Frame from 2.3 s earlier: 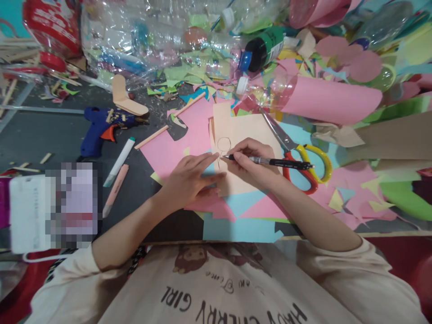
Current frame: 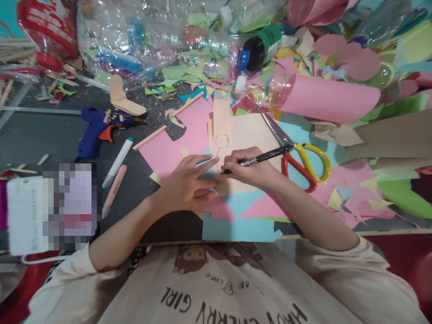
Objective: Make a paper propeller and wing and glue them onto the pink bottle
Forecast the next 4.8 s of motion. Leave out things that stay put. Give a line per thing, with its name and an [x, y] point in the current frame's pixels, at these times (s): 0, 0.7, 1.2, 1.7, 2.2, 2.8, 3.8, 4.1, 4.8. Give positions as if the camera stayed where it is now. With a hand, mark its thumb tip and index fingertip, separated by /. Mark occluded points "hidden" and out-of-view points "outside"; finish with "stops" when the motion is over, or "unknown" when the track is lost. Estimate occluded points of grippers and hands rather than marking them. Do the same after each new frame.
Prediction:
black pen: [259, 158] [259, 161] [257, 160] [257, 157] [271, 152] [266, 157] [260, 157] [260, 157] [269, 151]
left hand: [213, 192]/[216, 188] [212, 191]/[216, 189] [213, 191]/[215, 188] [213, 190]/[216, 189] [214, 189]/[221, 174] [215, 190]/[222, 171] [217, 191]/[225, 169] stops
right hand: [224, 166]/[234, 174] [224, 163]/[234, 170] [225, 168]/[236, 175] [226, 171]/[240, 176] [235, 145]/[239, 153] [232, 154]/[231, 156] [228, 155]/[225, 157] [230, 155]/[231, 160] [235, 154]/[238, 160]

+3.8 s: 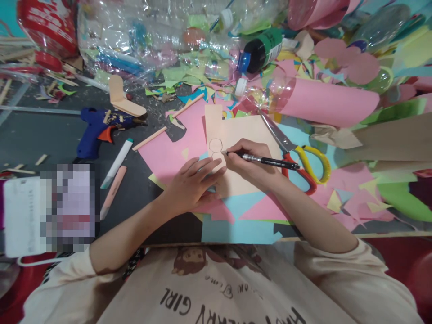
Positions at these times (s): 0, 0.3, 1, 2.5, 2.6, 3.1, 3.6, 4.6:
black pen: [261, 159] [261, 159] [269, 153] [263, 161] [262, 160] [263, 159] [268, 160] [265, 165]
beige paper strip with propeller outline: [216, 146] [216, 146] [215, 144] [208, 138] [208, 139] [208, 139] [217, 154] [219, 153]
left hand: [217, 193]/[225, 170] [216, 192]/[225, 169] [216, 190]/[224, 168] [215, 184]/[218, 162] [215, 184]/[218, 162] [214, 183]/[218, 162] [210, 177]/[215, 159] [209, 176]/[213, 145]
right hand: [228, 156]/[225, 159] [230, 157]/[231, 162] [235, 156]/[238, 162] [229, 154]/[231, 161] [229, 155]/[229, 160] [230, 155]/[233, 161] [234, 160]/[236, 165] [229, 168]/[235, 175]

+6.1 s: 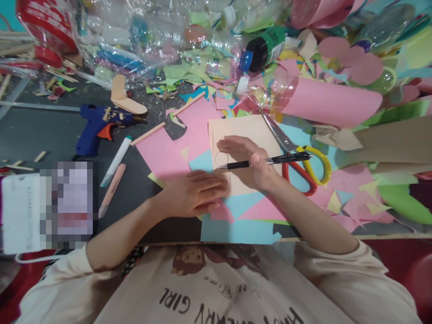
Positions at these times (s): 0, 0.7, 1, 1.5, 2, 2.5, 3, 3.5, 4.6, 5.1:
black pen: [263, 161] [271, 163] [272, 159] [263, 161] [261, 160] stops
beige paper strip with propeller outline: [220, 159] [220, 159] [219, 159] [224, 176] [224, 176] [224, 176] [224, 176] [224, 176] [227, 181] [226, 180]
left hand: [219, 202]/[226, 190] [204, 171]/[214, 156] [206, 178]/[219, 163] [214, 195]/[222, 182] [214, 195]/[222, 181] [212, 192]/[222, 181] [213, 192]/[221, 182] [213, 190]/[221, 182] [220, 200]/[227, 186] [217, 196]/[227, 187]
right hand: [254, 155]/[225, 142] [268, 154]/[231, 146] [273, 142]/[234, 156] [226, 160]/[237, 166] [227, 161]/[238, 169] [225, 160]/[236, 168] [223, 158]/[232, 166] [223, 156]/[230, 162] [225, 159]/[230, 169] [225, 156]/[230, 165]

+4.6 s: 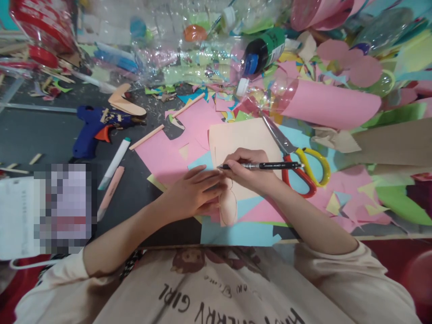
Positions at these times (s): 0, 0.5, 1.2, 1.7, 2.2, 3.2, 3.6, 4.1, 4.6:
black pen: [260, 166] [260, 163] [259, 161] [258, 162] [260, 160] [266, 164] [266, 163] [267, 162] [271, 157]
beige paper strip with propeller outline: [227, 183] [227, 182] [227, 183] [227, 183] [227, 183] [219, 172] [218, 172] [218, 172] [224, 184]
left hand: [221, 202]/[227, 188] [218, 199]/[227, 189] [219, 196]/[227, 189] [219, 196]/[226, 189] [219, 197]/[226, 189] [211, 186]/[221, 175] [211, 186]/[221, 175] [210, 184]/[221, 175] [213, 190]/[222, 177]
right hand: [225, 162]/[230, 171] [226, 158]/[230, 167] [228, 151]/[231, 161] [228, 151]/[233, 160] [233, 149]/[236, 159] [229, 161]/[236, 169] [230, 160]/[237, 168] [232, 155]/[239, 164] [234, 150]/[239, 158]

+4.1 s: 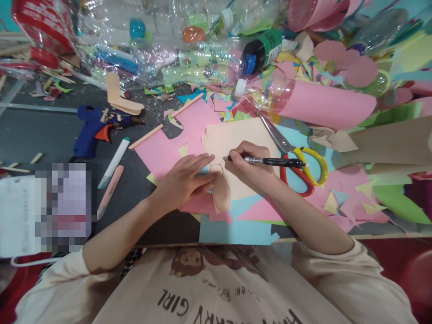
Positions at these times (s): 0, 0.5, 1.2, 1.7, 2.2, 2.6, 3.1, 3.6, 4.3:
black pen: [265, 161] [268, 156] [267, 156] [267, 157] [274, 154] [266, 157] [265, 157] [267, 157] [267, 152]
beige paper strip with propeller outline: [217, 171] [223, 183] [222, 190] [222, 191] [223, 191] [222, 188] [222, 187] [220, 182] [220, 182]
right hand: [231, 155]/[237, 163] [232, 150]/[237, 157] [234, 151]/[236, 158] [234, 153]/[238, 161] [238, 151]/[244, 159] [234, 150]/[236, 159] stops

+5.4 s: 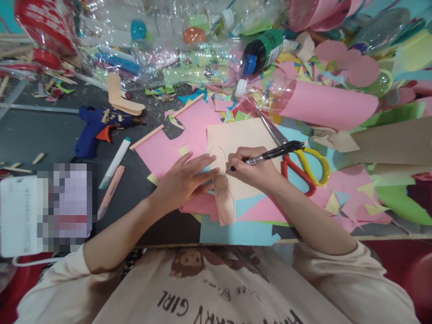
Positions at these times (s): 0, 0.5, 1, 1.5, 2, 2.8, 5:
black pen: [265, 156] [268, 154] [272, 160] [247, 170] [273, 165] [231, 168] [231, 168]
beige paper strip with propeller outline: [221, 183] [221, 183] [220, 183] [222, 188] [211, 179] [173, 148] [163, 159]
scissors with red and yellow handles: [292, 157] [292, 157] [292, 157] [292, 157] [292, 157] [290, 156] [250, 200]
left hand: [207, 182]/[219, 172] [209, 183]/[218, 172] [207, 182]/[217, 172] [213, 188]/[222, 176] [214, 186]/[213, 166] [188, 154]/[184, 170] [188, 156]/[198, 172]
right hand: [232, 162]/[239, 170] [233, 157]/[241, 166] [237, 145]/[231, 150] [227, 153]/[222, 156] [236, 141]/[243, 136] [294, 174]/[291, 151] [242, 204]/[238, 208]

